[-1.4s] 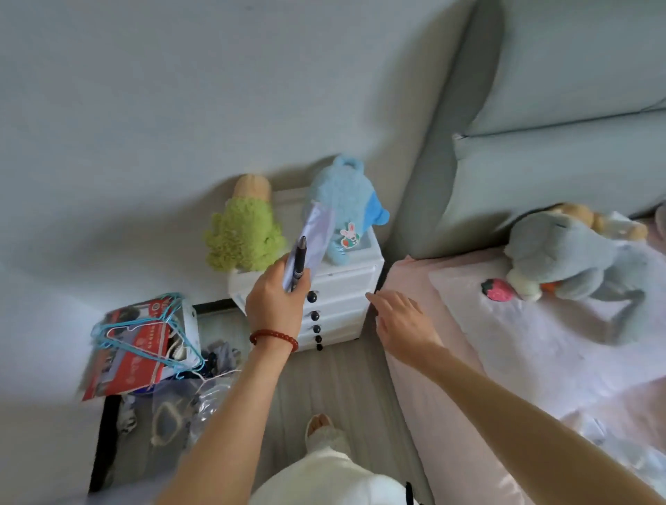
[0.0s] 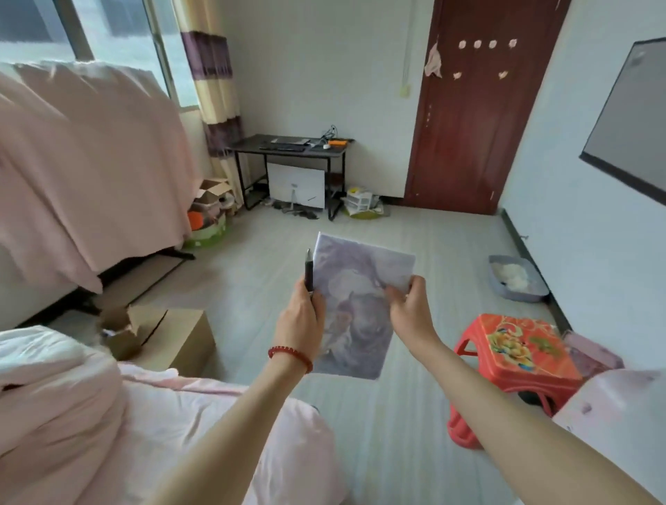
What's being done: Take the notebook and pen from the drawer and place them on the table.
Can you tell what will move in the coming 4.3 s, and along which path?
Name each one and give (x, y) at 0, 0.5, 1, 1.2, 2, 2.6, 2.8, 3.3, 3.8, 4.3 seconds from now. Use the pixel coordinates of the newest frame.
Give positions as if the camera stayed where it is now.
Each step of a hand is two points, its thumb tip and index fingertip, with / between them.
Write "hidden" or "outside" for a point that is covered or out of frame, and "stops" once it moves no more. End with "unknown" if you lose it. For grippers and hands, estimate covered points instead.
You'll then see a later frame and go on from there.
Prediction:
purple illustrated notebook: (357, 306) (402, 202) (344, 160) (334, 150) (287, 127) (268, 120) (258, 123) (244, 137) stops
black pen: (309, 274) (341, 195) (294, 156) (291, 148) (255, 124) (246, 118) (239, 122) (233, 136) (243, 141) (253, 145)
left hand: (314, 289)/(311, 281) (339, 201)/(337, 205) (295, 159)/(295, 163) (291, 150)/(292, 153) (256, 125)/(255, 126) (246, 119)/(247, 121) (238, 123)/(239, 123) (233, 135)/(233, 137) (243, 141)/(243, 142) (246, 145)/(245, 144)
right hand: (388, 285)/(397, 286) (410, 197)/(410, 196) (348, 158)/(349, 158) (339, 147)/(341, 147) (289, 123)/(290, 124) (272, 118)/(272, 118) (264, 123)/(265, 123) (253, 138)/(253, 138) (254, 143)/(254, 144) (256, 144)/(256, 143)

